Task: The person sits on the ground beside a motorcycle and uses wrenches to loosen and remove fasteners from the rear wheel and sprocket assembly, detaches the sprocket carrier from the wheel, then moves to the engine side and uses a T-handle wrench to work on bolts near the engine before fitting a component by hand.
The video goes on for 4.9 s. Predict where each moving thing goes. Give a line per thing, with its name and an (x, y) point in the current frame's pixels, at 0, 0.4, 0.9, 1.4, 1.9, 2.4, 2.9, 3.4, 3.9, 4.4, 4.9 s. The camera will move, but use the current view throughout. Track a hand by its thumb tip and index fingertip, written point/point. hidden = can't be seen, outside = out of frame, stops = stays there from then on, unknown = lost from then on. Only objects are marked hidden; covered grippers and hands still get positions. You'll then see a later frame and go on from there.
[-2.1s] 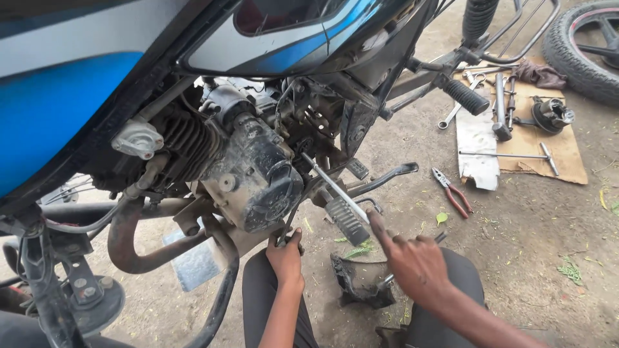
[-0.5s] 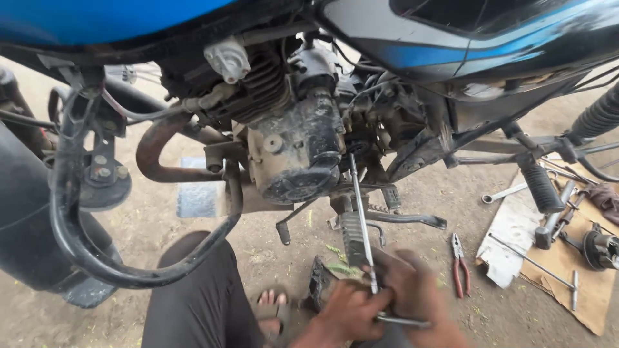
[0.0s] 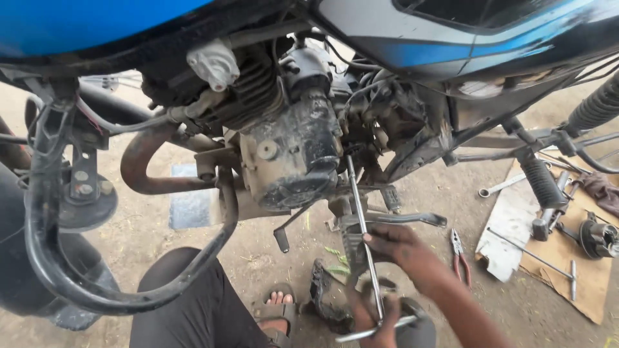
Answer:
long steel T-handle socket wrench: (368, 246) (377, 244) (382, 242) (379, 241) (378, 240) (378, 237) (374, 237) (375, 238) (371, 239) (377, 272) (368, 290)
right hand: (371, 242)/(368, 231) (374, 233)/(368, 228) (366, 215)/(364, 214) (362, 212)/(363, 212) (364, 203)/(363, 204) (364, 189)/(359, 193) (364, 182)/(359, 186) (365, 185)/(360, 188) (364, 154)/(357, 158) (434, 188)/(418, 186) (415, 247)/(405, 243)

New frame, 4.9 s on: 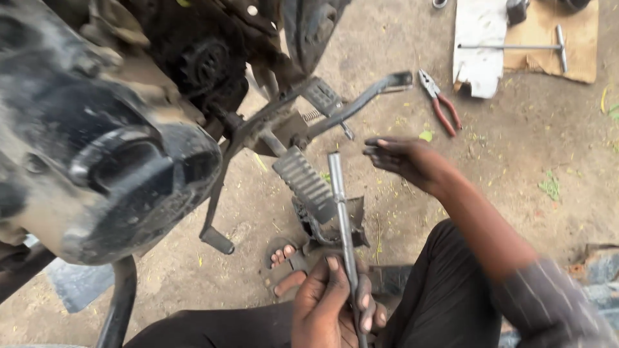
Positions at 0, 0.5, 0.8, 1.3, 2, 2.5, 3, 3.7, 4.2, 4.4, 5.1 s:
long steel T-handle socket wrench: (348, 256) (332, 268) (328, 266) (329, 257) (345, 186) (358, 173) (351, 154) (368, 168) (359, 162) (361, 162) (356, 165)
left hand: (334, 263)/(361, 268) (319, 271)/(343, 277) (315, 267)/(338, 273) (321, 264)/(351, 263) (299, 152)/(319, 155) (300, 132)/(322, 132) (312, 131)/(328, 124) (307, 122)/(334, 109) (300, 133)/(311, 126) (322, 132)/(328, 131) (320, 138)/(314, 128)
right hand: (382, 142)/(370, 141) (347, 162)/(345, 156) (353, 205)/(354, 198) (366, 194)/(363, 184) (409, 242)/(383, 204) (441, 215)/(394, 192) (429, 219)/(398, 175) (473, 185)/(407, 206) (417, 219)/(411, 177) (437, 215)/(409, 169) (383, 183)/(391, 182)

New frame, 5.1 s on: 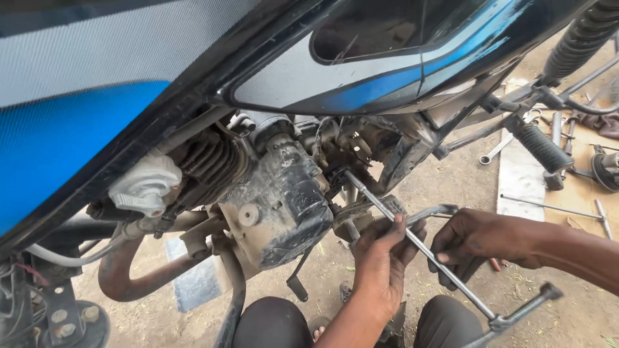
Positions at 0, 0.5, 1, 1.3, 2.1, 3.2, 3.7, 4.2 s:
long steel T-handle socket wrench: (421, 246) (425, 246) (431, 241) (432, 241) (422, 247) (420, 253) (399, 254) (391, 298)
left hand: (403, 222)/(398, 217) (400, 224)/(401, 216) (402, 222)/(404, 209) (397, 217)/(400, 215) (393, 220)/(387, 212) (394, 218)/(398, 218) (391, 229)/(395, 225) (403, 267)/(416, 273)
right hand: (438, 263)/(443, 267) (435, 256)/(433, 254) (433, 256)/(432, 265) (432, 267)/(439, 261) (428, 260)/(432, 245) (425, 272)/(440, 264) (360, 174)/(369, 170) (403, 194)/(401, 190)

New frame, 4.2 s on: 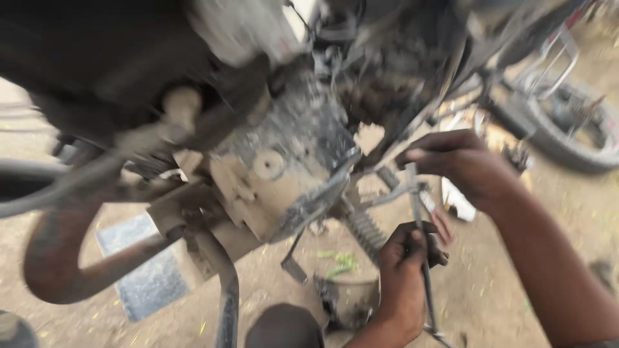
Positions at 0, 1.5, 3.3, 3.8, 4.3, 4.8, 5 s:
long steel T-handle socket wrench: (425, 261) (314, 308) stops
left hand: (421, 232)/(435, 236) (302, 323)/(301, 312) unknown
right hand: (416, 157)/(409, 155) (363, 142)/(370, 128) (344, 149)/(373, 116) (365, 153)/(383, 130) (364, 152)/(358, 146) (369, 146)/(368, 143) (368, 148)/(367, 143)

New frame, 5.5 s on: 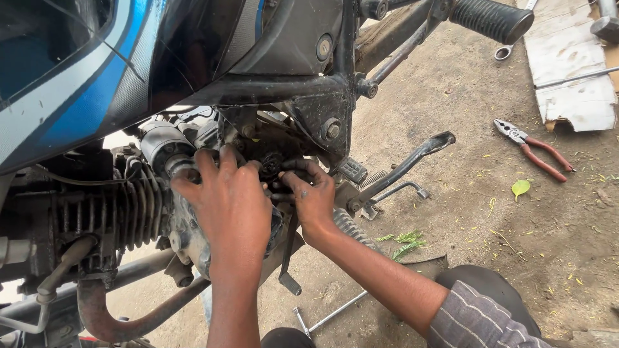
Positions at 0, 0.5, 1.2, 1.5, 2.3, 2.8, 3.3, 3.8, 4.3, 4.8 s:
left hand: (251, 196)/(252, 185) (284, 208)/(263, 176) (290, 193)/(257, 181) (290, 192)/(261, 180) (286, 195)/(253, 177) (288, 195)/(253, 177) (288, 198)/(253, 179) (289, 195)/(255, 180) (287, 199)/(248, 181) (292, 192)/(258, 182)

